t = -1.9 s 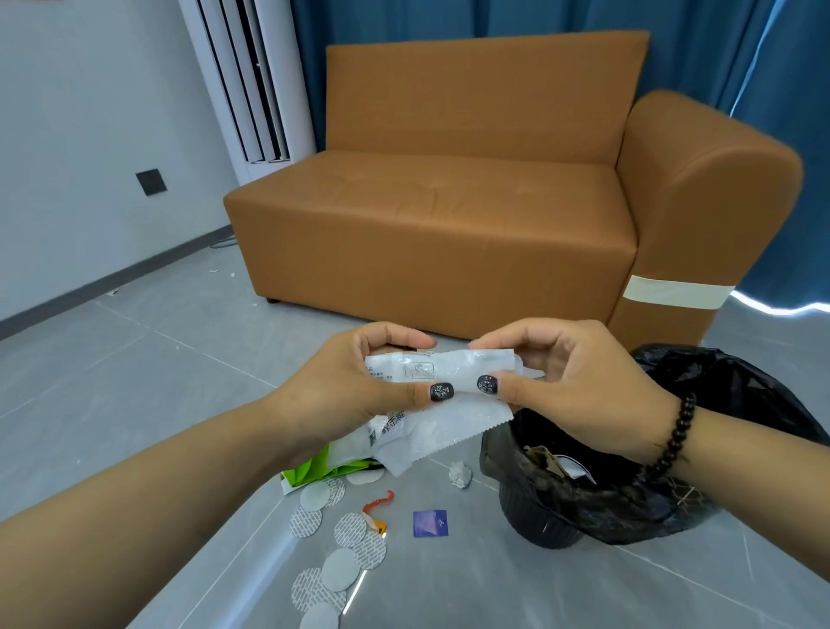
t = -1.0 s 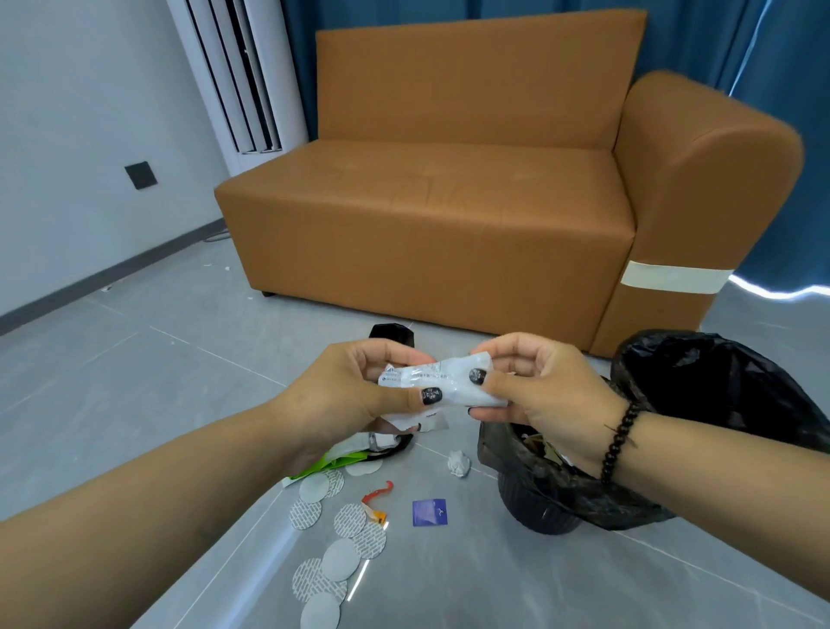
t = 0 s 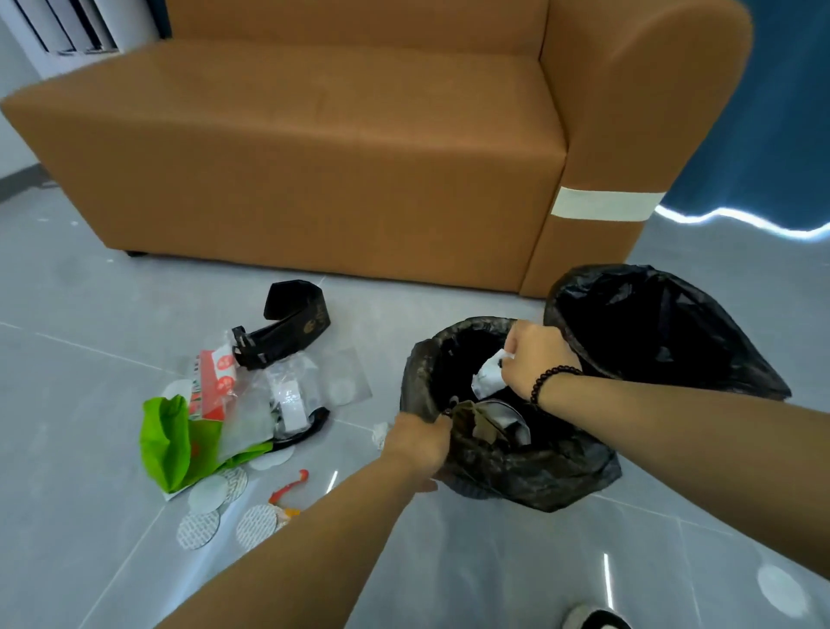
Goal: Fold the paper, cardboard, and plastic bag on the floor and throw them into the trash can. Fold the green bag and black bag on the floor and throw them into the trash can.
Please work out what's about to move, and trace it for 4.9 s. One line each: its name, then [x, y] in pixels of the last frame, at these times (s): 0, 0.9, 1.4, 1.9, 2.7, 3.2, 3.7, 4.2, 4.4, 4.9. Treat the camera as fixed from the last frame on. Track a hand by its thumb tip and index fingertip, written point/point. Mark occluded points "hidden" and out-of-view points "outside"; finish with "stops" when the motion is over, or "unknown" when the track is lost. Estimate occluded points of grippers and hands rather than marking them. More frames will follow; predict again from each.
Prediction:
white printed wrapper: [490, 376] [474, 403] stops
small purple packet: [350, 500] [350, 500] [350, 500] [330, 495] [360, 542] [369, 404] [509, 446] stops
white round paper disc: outside outside outside outside [247, 595] [292, 478] [365, 470] [379, 423] [461, 381] [457, 388]
left hand: [446, 414]/[435, 430] [415, 429]/[421, 442] [275, 538]/[286, 531] [216, 612]/[193, 606] [252, 587]/[247, 596] [290, 480]/[292, 470] [358, 493]/[347, 461] [347, 477]/[332, 446] [327, 511]/[314, 498] [264, 561]/[255, 558]
right hand: [519, 355]/[513, 352] [471, 368]/[479, 381] [327, 416]/[334, 427] [318, 497]/[317, 488] [360, 530]/[356, 531] [369, 396]/[369, 396] [448, 382]/[453, 387] [381, 411]/[374, 391] [461, 368]/[455, 358] [382, 385]/[371, 390]

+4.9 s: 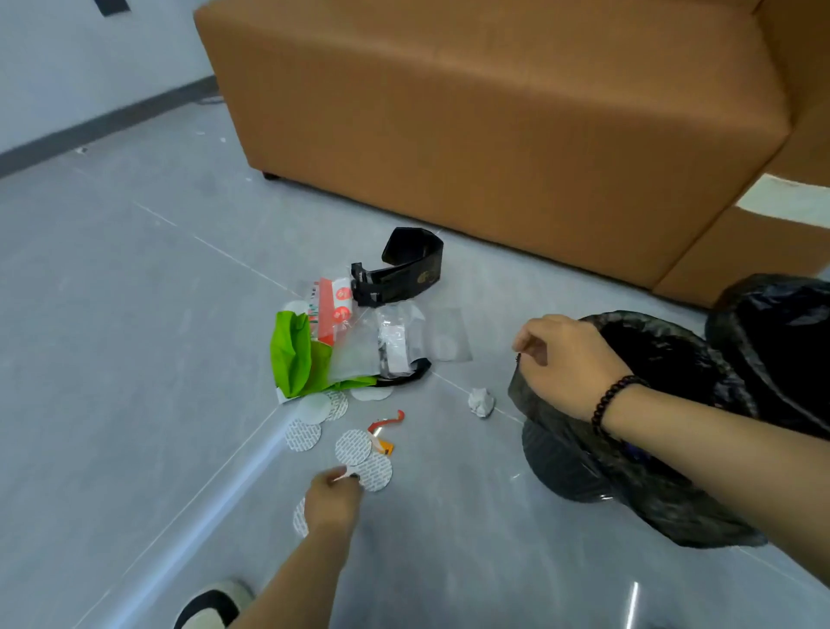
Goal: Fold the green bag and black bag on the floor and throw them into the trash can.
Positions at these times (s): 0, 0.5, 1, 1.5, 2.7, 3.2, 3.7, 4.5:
green bag with black handles: [301, 355] [297, 347] [322, 317] [440, 334] [516, 426] [465, 399] [498, 405] [507, 332]
left hand: [363, 483]/[354, 477] [321, 370]/[308, 367] [303, 320]/[299, 283] [425, 243]/[442, 221] [631, 219]/[610, 274] [443, 171]/[501, 217] [470, 144]/[556, 191] [479, 163]/[553, 238]
right hand: [527, 352]/[514, 354] [464, 366]/[454, 369] [501, 337]/[491, 333] [637, 297]/[700, 78] [798, 181]/[748, 176] [642, 294]/[601, 85] outside/[710, 189] [689, 291]/[651, 172]

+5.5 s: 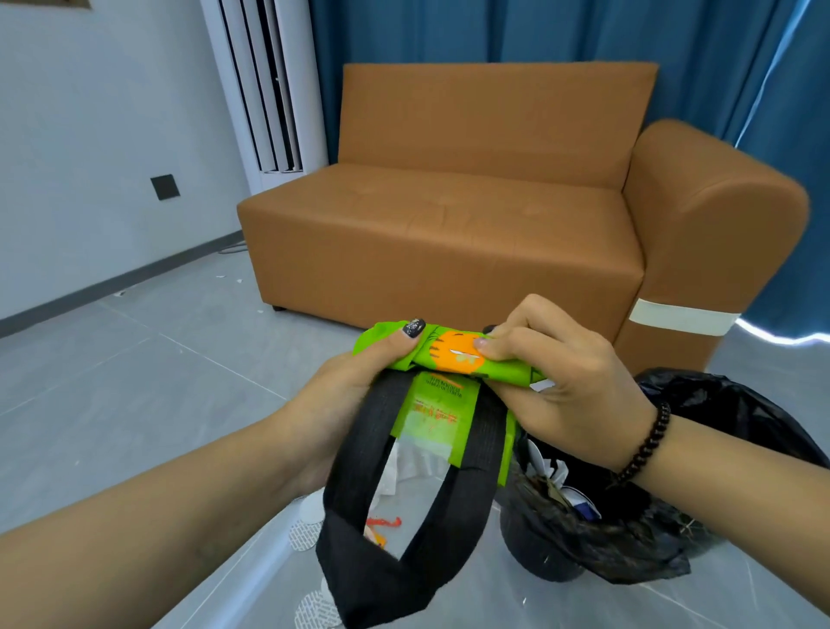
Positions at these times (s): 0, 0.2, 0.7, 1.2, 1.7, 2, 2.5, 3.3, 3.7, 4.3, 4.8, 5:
green bag with black handles: [444, 383] [438, 381] [446, 372] [432, 362] [425, 363] [404, 333] [464, 367] [489, 383] [550, 391] [594, 456] [591, 460] [590, 461]
left hand: [428, 336]/[453, 372] [418, 340]/[443, 359] [414, 336]/[456, 359] [412, 332]/[454, 345] [401, 332]/[428, 346] [378, 311]/[404, 322] [447, 378]/[448, 316] [479, 394]/[466, 337] [536, 394]/[522, 353] [545, 480]/[519, 457] [543, 484]/[538, 466] [545, 484]/[541, 468]
right hand: [480, 356]/[483, 347] [479, 365]/[468, 333] [474, 356]/[470, 326] [464, 373]/[459, 332] [459, 382]/[445, 340] [427, 437]/[426, 408] [494, 367]/[489, 319] [494, 384]/[503, 343] [566, 400]/[558, 368] [602, 461]/[595, 417] [569, 473]/[538, 434] [568, 479]/[538, 442]

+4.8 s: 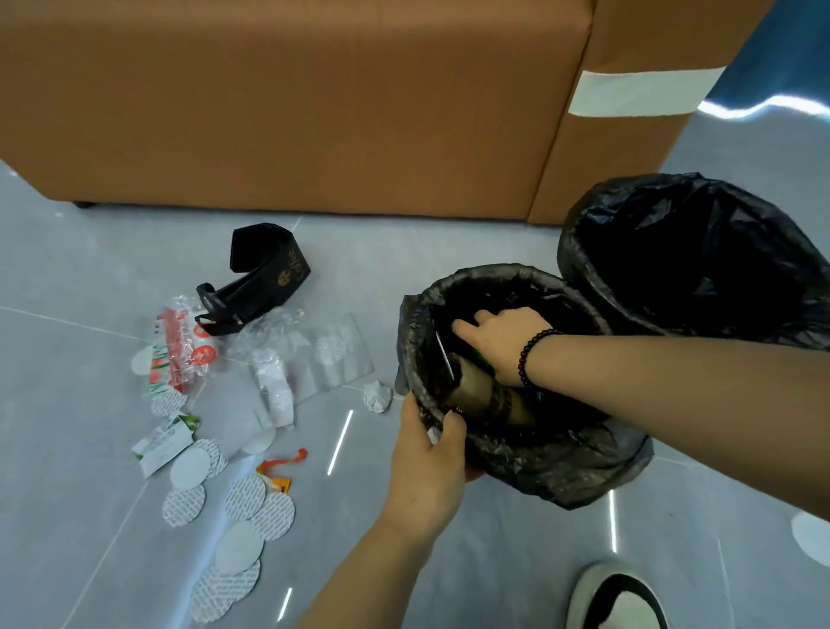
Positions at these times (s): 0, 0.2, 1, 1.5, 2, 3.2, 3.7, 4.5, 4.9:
frosted plastic bag: [329, 354] [329, 354] [329, 354] [329, 354] [332, 355] [283, 329] [254, 479] [259, 407] [291, 403]
left hand: [457, 402]/[449, 374] [459, 403]/[454, 375] [346, 446]/[325, 439] [260, 468]/[281, 462] [283, 444]/[280, 421] outside unknown
right hand: [497, 357]/[454, 314] [497, 363]/[455, 323] [416, 336]/[399, 324] [299, 394]/[292, 388] [320, 427]/[294, 408] [152, 295]/[44, 311] unknown

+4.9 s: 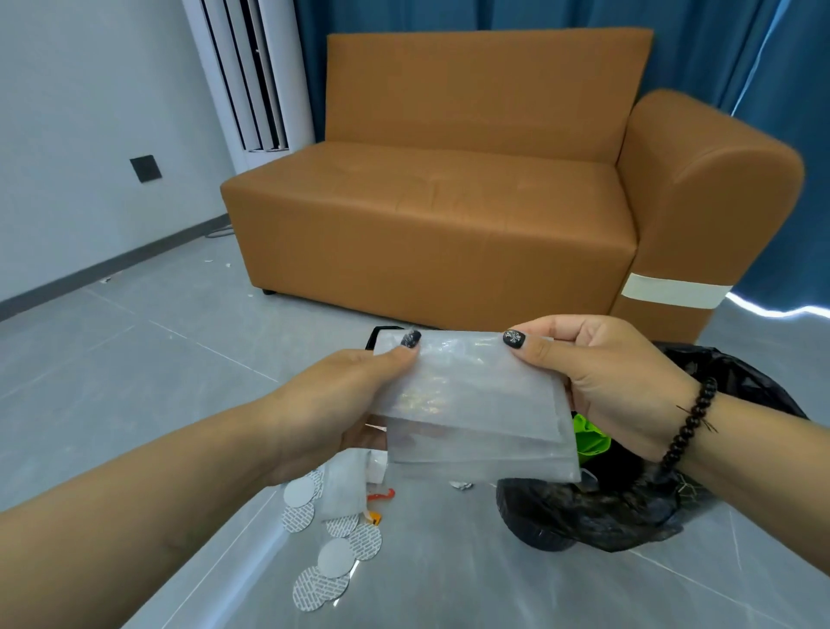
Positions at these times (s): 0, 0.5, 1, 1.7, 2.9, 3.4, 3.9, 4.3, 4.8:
frosted plastic bag: [476, 402] [468, 388] [468, 351] [460, 377] [449, 359] [505, 336] [605, 375] [591, 422] [595, 429]
left hand: [422, 349]/[450, 389] [432, 369]/[445, 362] [394, 335]/[420, 321] [424, 338]/[422, 328] [413, 362]/[424, 349] [471, 363]/[469, 358] [522, 426]/[527, 425] [557, 475]/[561, 474] [564, 465]/[565, 459]
right hand: [508, 345]/[493, 348] [501, 345]/[480, 355] [536, 338]/[495, 303] [506, 356]/[487, 338] [499, 364]/[480, 355] [526, 325]/[536, 304] [618, 347]/[639, 339] [608, 400]/[621, 401] [604, 431]/[613, 416]

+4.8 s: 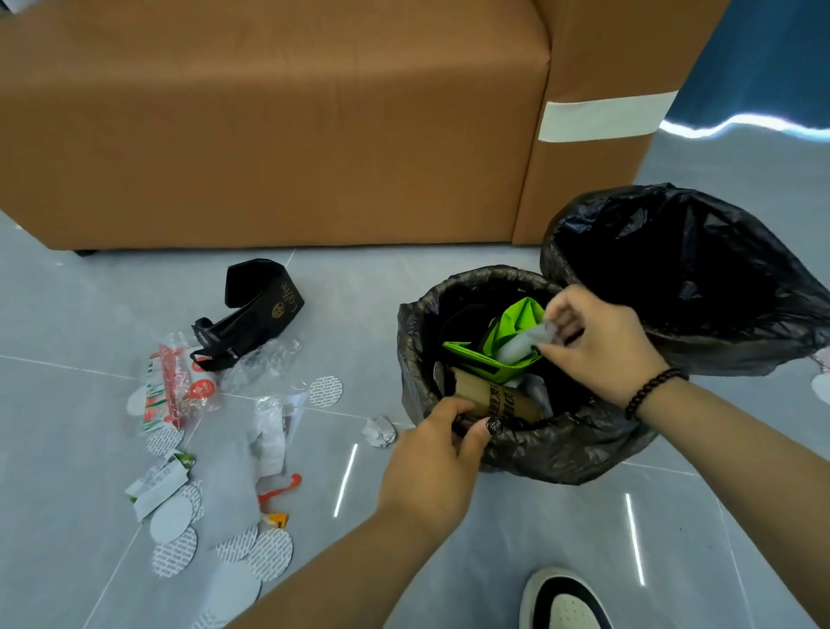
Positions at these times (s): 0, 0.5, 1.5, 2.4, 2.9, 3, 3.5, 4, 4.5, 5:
frosted plastic bag: [525, 342] [506, 335] hidden hidden hidden hidden [483, 340] stops
frosted plastic bag: [230, 493] [230, 493] [230, 493] [225, 485] [204, 502] [208, 484] [253, 440] [294, 532] [301, 544] [308, 550]
left hand: [486, 418]/[489, 405] [477, 395]/[470, 391] [245, 386]/[240, 348] [170, 546]/[172, 528] [131, 508]/[159, 498] [125, 506]/[187, 487] [219, 487]/[253, 462] [200, 509]/[219, 477] [208, 546]/[231, 515] [216, 541]/[235, 516]
right hand: [537, 345]/[546, 323] [504, 331]/[505, 280] [344, 283]/[351, 288] [228, 525]/[236, 500] [205, 491]/[169, 457] [206, 495]/[162, 475] [259, 462]/[257, 418] [331, 506]/[311, 507] [331, 519]/[298, 499] [322, 518]/[309, 499]

